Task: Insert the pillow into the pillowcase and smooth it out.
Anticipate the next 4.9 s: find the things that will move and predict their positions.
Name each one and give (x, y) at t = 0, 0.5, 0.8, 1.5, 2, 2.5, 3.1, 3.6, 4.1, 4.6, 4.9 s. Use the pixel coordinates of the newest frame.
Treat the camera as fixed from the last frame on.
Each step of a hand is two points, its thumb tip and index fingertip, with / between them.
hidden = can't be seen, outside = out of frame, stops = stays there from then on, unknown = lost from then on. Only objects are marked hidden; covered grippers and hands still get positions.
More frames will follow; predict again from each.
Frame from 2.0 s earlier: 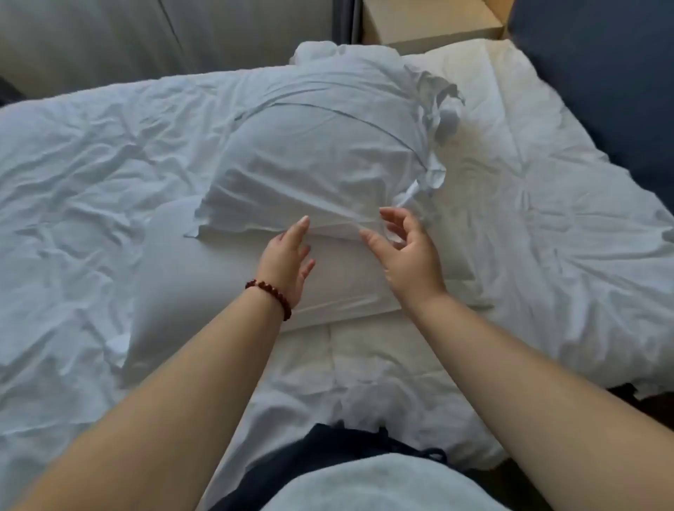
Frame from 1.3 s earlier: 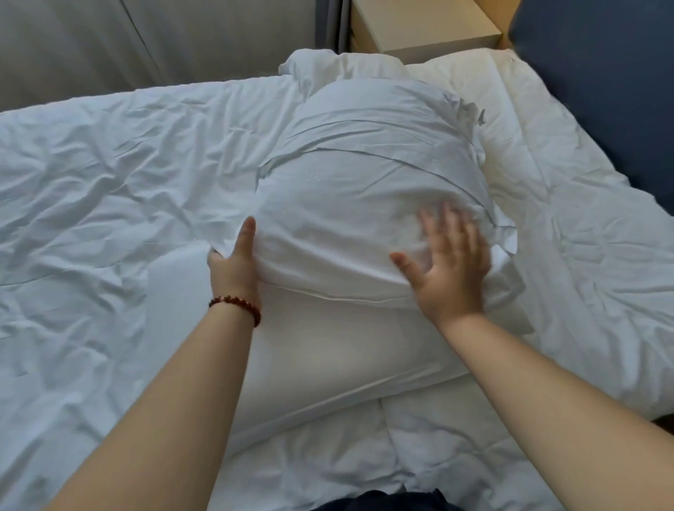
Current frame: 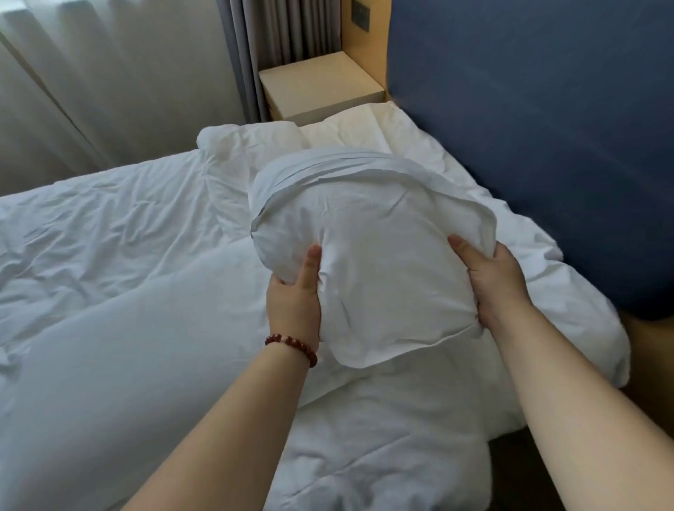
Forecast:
wrinkled white pillow: (374, 248) (538, 194) (518, 140) (520, 52) (462, 49) (361, 92) (347, 113) (356, 100) (394, 108) (396, 103) (398, 101)
left hand: (318, 244)/(312, 247) (430, 153)/(359, 150) (450, 124)/(392, 103) (495, 36)/(463, 15) (409, 21)/(374, 15) (316, 152)/(299, 171) (321, 154)/(328, 176) (320, 130)/(324, 154) (347, 102)/(333, 124) (326, 121)/(319, 143) (337, 142)/(331, 169)
right hand: (449, 233)/(460, 233) (643, 232)/(607, 160) (553, 173)/(561, 123) (538, 35)/(525, 19) (451, 32)/(450, 5) (353, 55)/(370, 12) (341, 88)/(360, 54) (368, 51)/(384, 51) (410, 40)/(430, 49) (415, 40)/(438, 12) (395, 119)/(398, 94)

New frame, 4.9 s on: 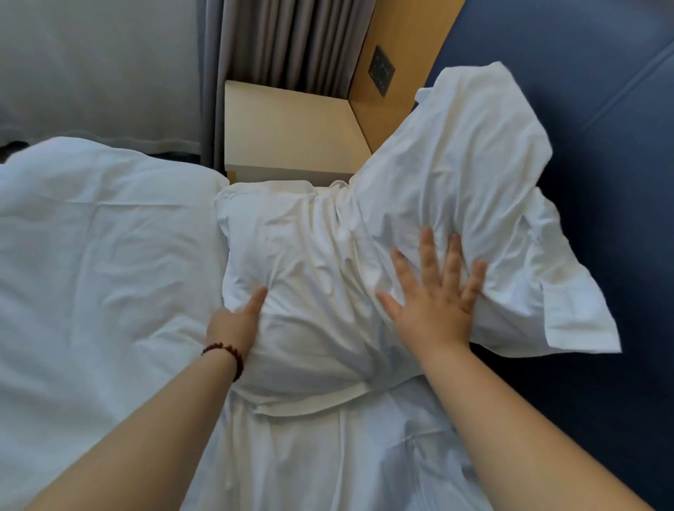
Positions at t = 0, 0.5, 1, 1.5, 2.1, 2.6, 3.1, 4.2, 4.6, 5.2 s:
wrinkled white pillow: (395, 253) (397, 244) (390, 256) (372, 262) (371, 271) (373, 266) (377, 270) stops
left hand: (260, 283)/(242, 311) (205, 320)/(207, 327) (214, 337)/(216, 348) (207, 374)/(200, 391) (178, 425)/(185, 428) (189, 420)/(192, 422) (262, 215)/(252, 193) (270, 249)/(258, 223) (275, 251)/(256, 237) (312, 206)/(307, 201)
right hand: (379, 292)/(399, 247) (308, 327)/(328, 285) (243, 335)/(260, 282) (251, 364)/(272, 319) (324, 384)/(323, 389) (334, 401)/(327, 409) (279, 227)/(291, 213) (309, 240)/(316, 222) (311, 245)/(317, 223) (363, 142)/(374, 125)

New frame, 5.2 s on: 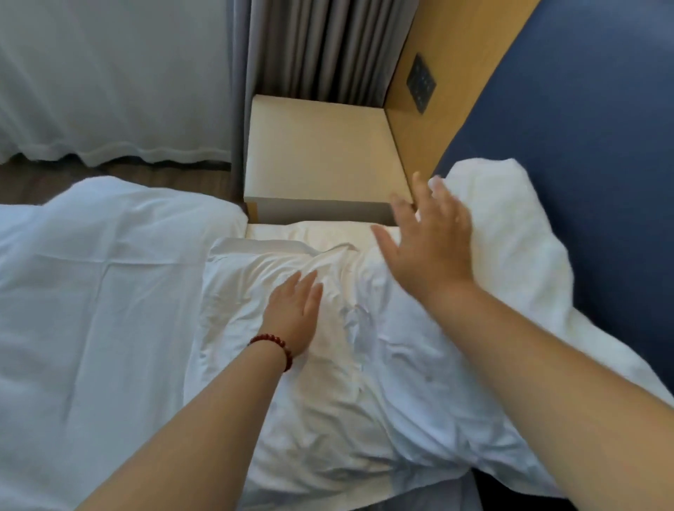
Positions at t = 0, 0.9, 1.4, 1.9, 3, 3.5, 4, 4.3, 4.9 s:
wrinkled white pillow: (395, 348) (426, 347) (451, 335) (419, 345) (354, 367) (329, 369) (316, 347) (312, 345) (307, 337)
left hand: (317, 285)/(316, 270) (477, 206)/(472, 216) (482, 153)/(474, 143) (368, 283)/(360, 258) (214, 349)/(226, 352) (184, 345)/(206, 348) (206, 318)/(225, 319) (195, 317)/(206, 318) (196, 267)/(200, 286)
right hand: (377, 224)/(394, 197) (582, 200)/(583, 189) (605, 178)/(602, 178) (405, 268)/(404, 228) (253, 336)/(266, 296) (232, 339)/(247, 295) (275, 309)/(286, 277) stops

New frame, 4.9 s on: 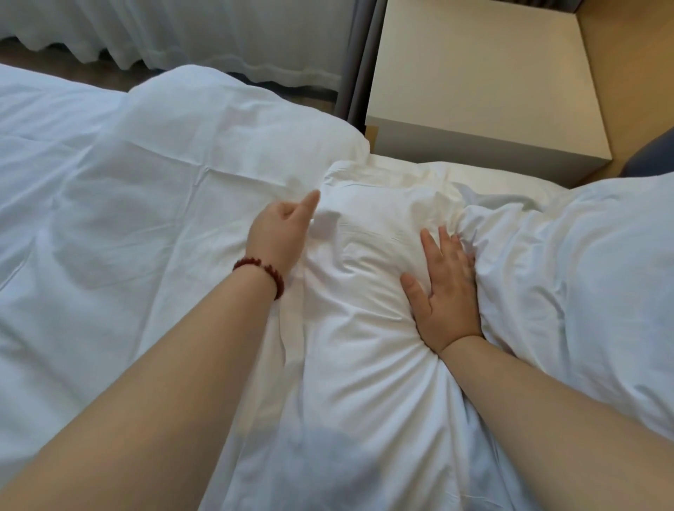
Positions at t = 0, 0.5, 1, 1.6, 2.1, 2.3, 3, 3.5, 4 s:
wrinkled white pillow: (484, 337) (480, 332) (478, 323) (478, 317) (480, 316) (476, 318) (512, 375) (549, 392) (554, 400)
left hand: (312, 189)/(310, 219) (285, 198)/(289, 233) (310, 185)/(308, 192) (320, 183)/(318, 194) (305, 160)/(307, 165) (320, 167)/(318, 193) (300, 355)/(300, 356) (276, 418)/(277, 437) (255, 491)/outside
right hand: (407, 269)/(425, 230) (407, 269)/(426, 228) (405, 268)/(424, 228) (404, 268)/(424, 230) (404, 267)/(423, 229) (403, 266)/(422, 230) (395, 279)/(416, 236) (334, 429)/(352, 350) (344, 473)/(362, 383)

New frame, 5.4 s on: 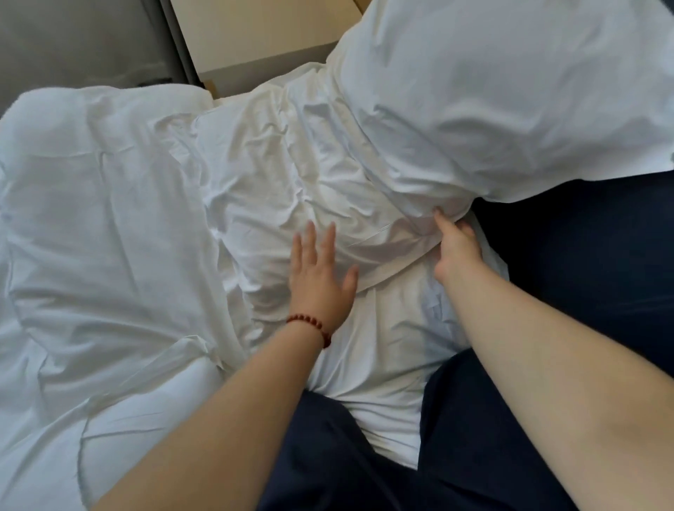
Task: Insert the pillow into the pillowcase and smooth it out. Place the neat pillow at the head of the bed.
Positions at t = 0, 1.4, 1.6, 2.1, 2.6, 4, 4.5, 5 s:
wrinkled white pillow: (384, 158) (367, 137) (376, 131) (378, 124) (412, 103) (349, 227) stops
left hand: (354, 261)/(326, 219) (397, 154)/(383, 141) (401, 146)/(387, 136) (371, 213)/(352, 184) (583, 57)/outside (491, 452)/(465, 409) outside/(488, 497) outside
right hand: (435, 206)/(444, 210) (576, 40)/(587, 63) (622, 10)/(624, 58) (549, 64)/(590, 68) outside (516, 456)/(512, 414) (523, 472)/(515, 433) outside

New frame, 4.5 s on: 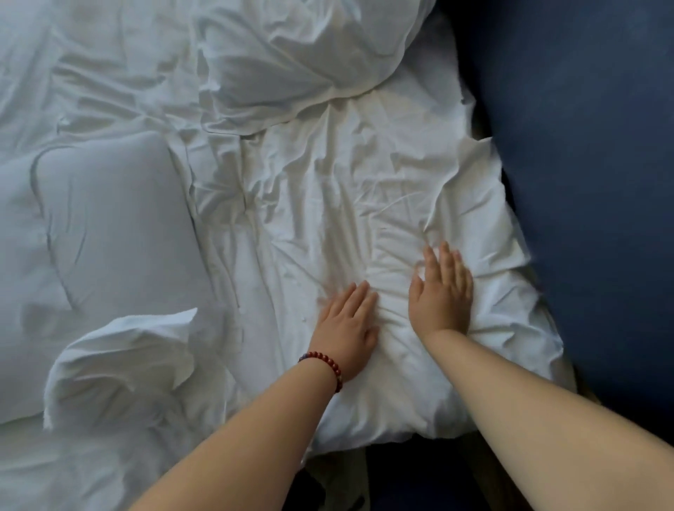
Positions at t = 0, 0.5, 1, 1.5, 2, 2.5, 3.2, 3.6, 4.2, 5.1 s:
smooth white pillow: (79, 258) (79, 258) (79, 258) (79, 258) (79, 258) (79, 258) (145, 255) (158, 256) (139, 252) (199, 231)
left hand: (374, 322)/(372, 286) (205, 416)/(222, 371) (76, 392)/(70, 331) outside/(42, 451) outside outside outside outside outside unknown
right hand: (415, 279)/(426, 255) (299, 336)/(317, 314) (86, 339)/(111, 318) (88, 407)/(91, 416) outside outside/(4, 438) outside/(16, 311) outside/(45, 388) outside unknown

